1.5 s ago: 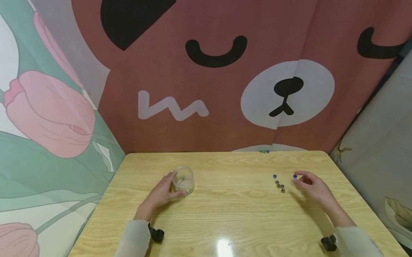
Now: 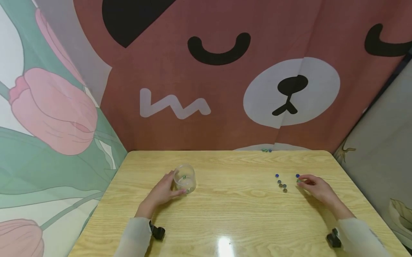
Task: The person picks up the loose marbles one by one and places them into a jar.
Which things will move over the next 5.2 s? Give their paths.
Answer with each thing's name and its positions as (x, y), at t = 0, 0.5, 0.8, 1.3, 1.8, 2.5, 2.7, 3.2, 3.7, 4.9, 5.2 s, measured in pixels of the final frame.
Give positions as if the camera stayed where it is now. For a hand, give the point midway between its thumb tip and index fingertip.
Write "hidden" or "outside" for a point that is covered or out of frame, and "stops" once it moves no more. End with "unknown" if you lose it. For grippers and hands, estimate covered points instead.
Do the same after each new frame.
clear greenish glass marble: (299, 181) (299, 181) (299, 181) (299, 181) (298, 178) (287, 173) (282, 172) (270, 171) (262, 170) (235, 171) (229, 172)
right hand: (300, 181) (300, 182) (301, 182) (301, 180) (299, 177) (286, 173) (282, 172) (270, 171) (261, 170) (235, 172) (229, 173)

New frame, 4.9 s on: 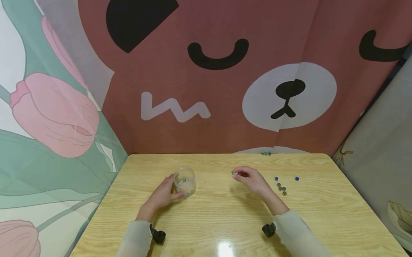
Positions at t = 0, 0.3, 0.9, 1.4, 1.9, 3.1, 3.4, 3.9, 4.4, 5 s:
clear greenish glass marble: (234, 173) (229, 174) (217, 174) (209, 174) (201, 173) hidden hidden hidden hidden hidden
right hand: (234, 175) (228, 175) (216, 176) (208, 176) (201, 174) (190, 176) (190, 175) (192, 174) (199, 171) (209, 170)

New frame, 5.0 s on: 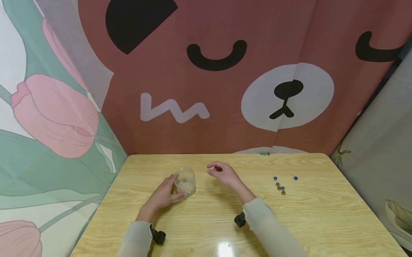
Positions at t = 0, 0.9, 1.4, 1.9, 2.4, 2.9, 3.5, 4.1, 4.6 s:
right hand: (208, 170) (224, 170) (233, 170) (244, 169) (254, 168) (267, 167) (282, 169) (297, 171) (300, 174)

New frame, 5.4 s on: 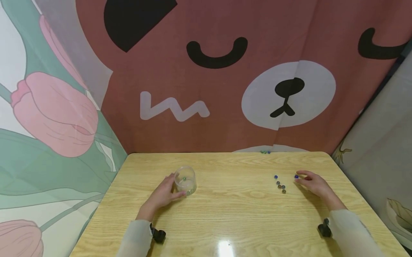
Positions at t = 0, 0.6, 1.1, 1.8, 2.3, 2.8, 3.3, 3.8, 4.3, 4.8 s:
blue glass marble: (296, 176) (297, 176) (297, 176) (297, 176) (294, 174) (291, 172) (283, 168) (275, 166) (265, 167) (255, 166)
right hand: (299, 175) (298, 176) (298, 177) (298, 176) (295, 173) (291, 171) (282, 167) (274, 165) (264, 166) (255, 166)

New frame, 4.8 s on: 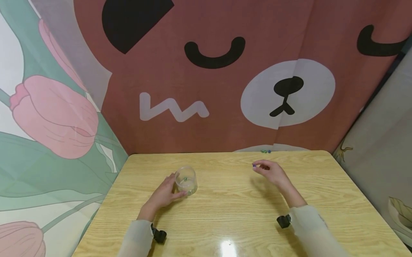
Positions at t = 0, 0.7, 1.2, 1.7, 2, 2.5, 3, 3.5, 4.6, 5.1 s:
blue glass marble: (254, 166) (245, 165) (237, 166) (231, 167) (226, 167) (217, 167) (206, 168) (194, 172) (188, 174) hidden
right hand: (255, 166) (245, 167) (238, 168) (231, 169) (226, 169) (216, 169) (206, 170) (195, 173) (187, 176) (188, 176)

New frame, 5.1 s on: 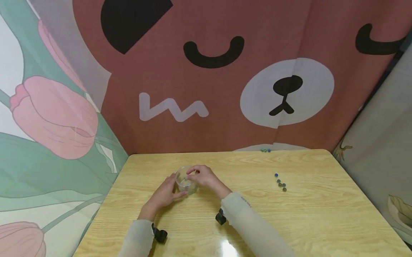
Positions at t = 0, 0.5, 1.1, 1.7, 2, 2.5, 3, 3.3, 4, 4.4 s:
right hand: (188, 176) (190, 171) (198, 167) (213, 166) (221, 165) (236, 166) (257, 169) (266, 169) (283, 177) (287, 183)

